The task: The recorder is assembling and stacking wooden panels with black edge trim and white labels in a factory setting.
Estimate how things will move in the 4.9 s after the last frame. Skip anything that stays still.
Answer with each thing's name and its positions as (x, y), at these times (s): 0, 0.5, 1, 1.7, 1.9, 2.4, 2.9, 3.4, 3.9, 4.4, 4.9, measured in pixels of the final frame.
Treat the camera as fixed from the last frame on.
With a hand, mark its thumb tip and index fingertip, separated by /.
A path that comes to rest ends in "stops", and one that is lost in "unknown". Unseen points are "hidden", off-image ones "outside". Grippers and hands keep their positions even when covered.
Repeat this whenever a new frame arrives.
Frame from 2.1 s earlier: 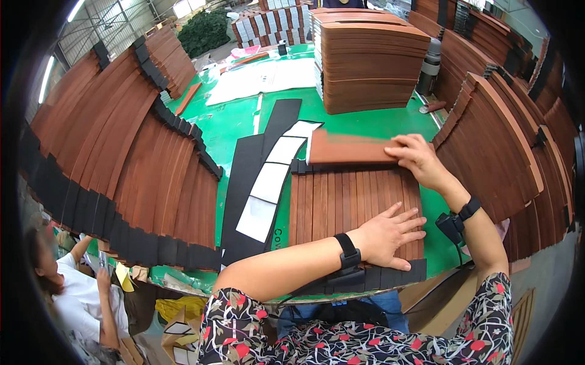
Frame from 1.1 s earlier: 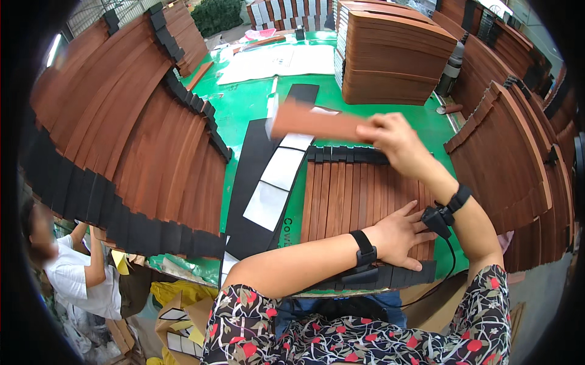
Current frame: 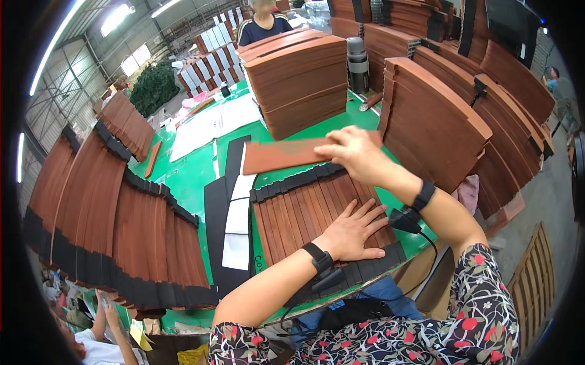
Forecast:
single wooden slat: (306, 152) (441, 80) (439, 79) (437, 85) (437, 85) (437, 85) (437, 85) (437, 85) (437, 85) hidden hidden
bundle of wooden slats with black-trimmed ends: (322, 222) (322, 222) (322, 222) (324, 221) (321, 223) (343, 188) (344, 191) outside hidden (81, 317) (84, 287)
left hand: (382, 255)/(383, 216) (367, 241)/(370, 198) (275, 244)/(254, 218) (288, 250)/(271, 229) (281, 249)/(267, 231) (316, 201)/(296, 170) (346, 224)/(302, 181) unknown
right hand: (336, 159)/(319, 151) (455, 92)/(454, 81) (451, 95)/(454, 89) (372, 222)/(382, 192) (376, 219)/(375, 196) (396, 203)/(389, 192) (396, 212)/(386, 198) (342, 326)/(310, 281) outside/(166, 354) (114, 308)/(118, 313) (106, 281)/(112, 287)

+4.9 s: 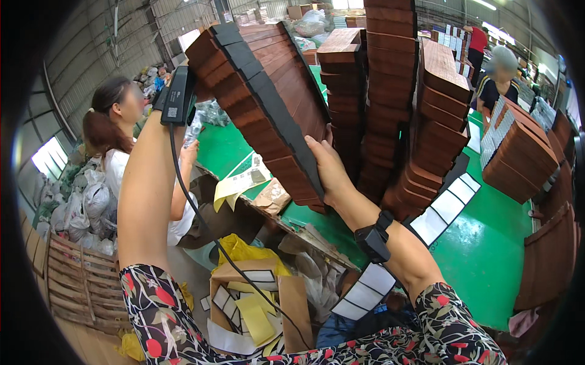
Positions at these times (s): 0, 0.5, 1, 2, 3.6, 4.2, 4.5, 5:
bundle of wooden slats with black-trimmed ends: (271, 109) (287, 104) (278, 106) (285, 125) (314, 137) (305, 126) (312, 117) (319, 105)
left hand: (214, 41)/(234, 55) (224, 43)/(243, 57) (215, 47)/(235, 61) (200, 67)/(222, 78) (216, 41)/(243, 57) (247, 23)/(271, 41) (266, 19)/(288, 38) (283, 10)/(304, 29)
right hand: (310, 133)/(304, 143) (319, 138)/(325, 135) (314, 138)/(323, 135) (319, 139)/(323, 137) (309, 204)/(338, 162) (303, 216)/(330, 168) (307, 198)/(337, 161) (312, 187)/(337, 165)

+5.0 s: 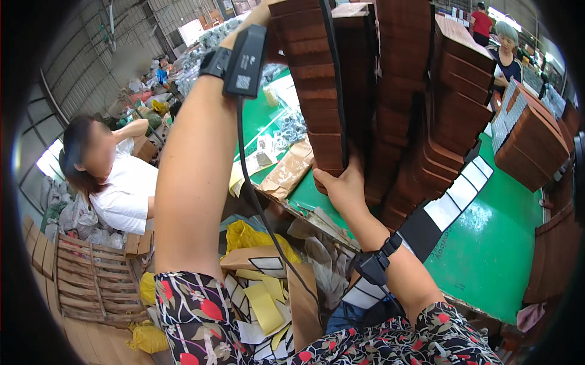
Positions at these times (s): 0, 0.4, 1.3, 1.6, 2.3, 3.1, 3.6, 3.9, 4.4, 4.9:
bundle of wooden slats with black-trimmed ends: (318, 82) (315, 93) (321, 97) (311, 105) (311, 121) stops
left hand: outside/(299, 4) outside outside/(313, 1) outside outside/(282, 9) (392, 326)/(394, 315) (393, 304)/(389, 290) (397, 299)/(388, 284) (410, 307)/(410, 294) (402, 258)/(390, 239)
right hand: (315, 170)/(341, 146) (314, 168)/(342, 142) (313, 176)/(349, 146) (353, 228)/(397, 167) (449, 215)/(490, 183) (437, 302)/(443, 287) (423, 289)/(429, 292) (404, 287)/(408, 275) (402, 306)/(402, 296) (418, 305)/(419, 293)

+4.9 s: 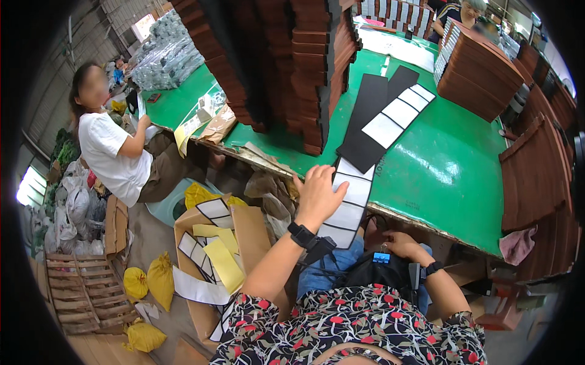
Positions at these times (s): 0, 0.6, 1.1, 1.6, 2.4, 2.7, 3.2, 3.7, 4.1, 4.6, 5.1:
black strip with white labels: (390, 122) (390, 122) (390, 122) (390, 122) (407, 127) (382, 111) (390, 110) stops
left hand: (345, 185)/(330, 168) (363, 190)/(348, 159) (355, 183)/(342, 155) (359, 186)/(346, 153) (331, 182)/(319, 151) (331, 187)/(315, 160) (419, 194)/(422, 165) (522, 181)/(505, 184) (520, 189)/(501, 195) (521, 193)/(504, 199) (523, 195)/(509, 199)
right hand: (384, 245)/(383, 233) (387, 246)/(387, 233) (403, 262)/(396, 244) (371, 175)/(380, 145) (349, 181)/(361, 159) (355, 174)/(356, 150) (516, 209)/(518, 207) (559, 218)/(543, 207) (532, 199)/(525, 200) (513, 217)/(511, 215) (522, 209)/(517, 205)

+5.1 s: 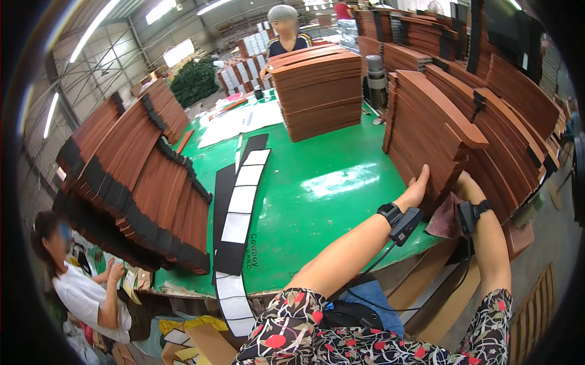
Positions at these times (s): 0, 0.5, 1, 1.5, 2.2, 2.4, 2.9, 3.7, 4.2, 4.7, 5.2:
single wooden slat: (443, 102) (437, 101) (444, 90) (298, 184) (272, 208) (270, 214) stops
bundle of wooden slats without black trim: (425, 141) (419, 146) (419, 146) (419, 146) (419, 146) (419, 146) (419, 146) (417, 146) (415, 148) (392, 155) (370, 159)
left hand: (421, 163)/(416, 174) (383, 157)/(379, 169) (366, 183)/(369, 189) (299, 192)/(304, 190) (305, 214)/(286, 189) (342, 216)/(323, 189) (390, 159)/(387, 173) (409, 152)/(395, 165) (391, 146)/(404, 161) (373, 165)/(393, 172) (364, 173)/(382, 179)
right hand: (436, 168)/(430, 169) (463, 121)/(460, 109) (466, 116)/(469, 92) (328, 219)/(319, 204) (422, 139)/(438, 113) (492, 123)/(477, 123) (438, 153)/(431, 160) (431, 157)/(423, 164) (416, 156)/(408, 164) (396, 167)/(383, 172) (387, 166)/(368, 180)

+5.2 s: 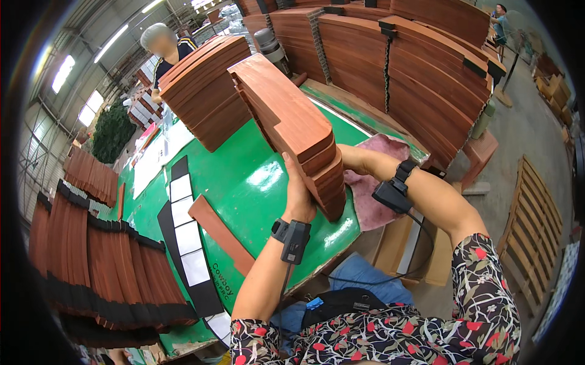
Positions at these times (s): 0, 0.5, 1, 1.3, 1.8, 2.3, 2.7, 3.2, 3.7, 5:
single wooden slat: (222, 235) (222, 235) (222, 235) (222, 235) (222, 235) (222, 235) (222, 235) (222, 235) (222, 235) (231, 223)
bundle of wooden slats without black trim: (292, 137) (288, 144) (284, 144) (300, 140) (316, 133) (335, 126) (346, 123) (327, 154) (302, 197) (304, 190)
pink cloth rag: (373, 187) (385, 181) (333, 87) (315, 87) hidden hidden hidden hidden (323, 100) (323, 100)
left hand: (291, 154)/(315, 151) (288, 167)/(301, 163) (287, 174)/(296, 168) (266, 169)/(279, 168) (283, 147)/(304, 139) (300, 134)/(292, 154) (313, 133)/(294, 150) (294, 168)/(266, 171) (268, 210)/(244, 208) (252, 237)/(224, 223)
right hand: (313, 137)/(301, 157) (373, 170)/(371, 157) (341, 82)/(332, 74) (317, 102)/(317, 95) (314, 27)/(297, 48) (321, 73)/(302, 61) (351, 61)/(341, 51) (370, 105)/(350, 97) (344, 152)/(331, 147) (339, 167)/(335, 152)

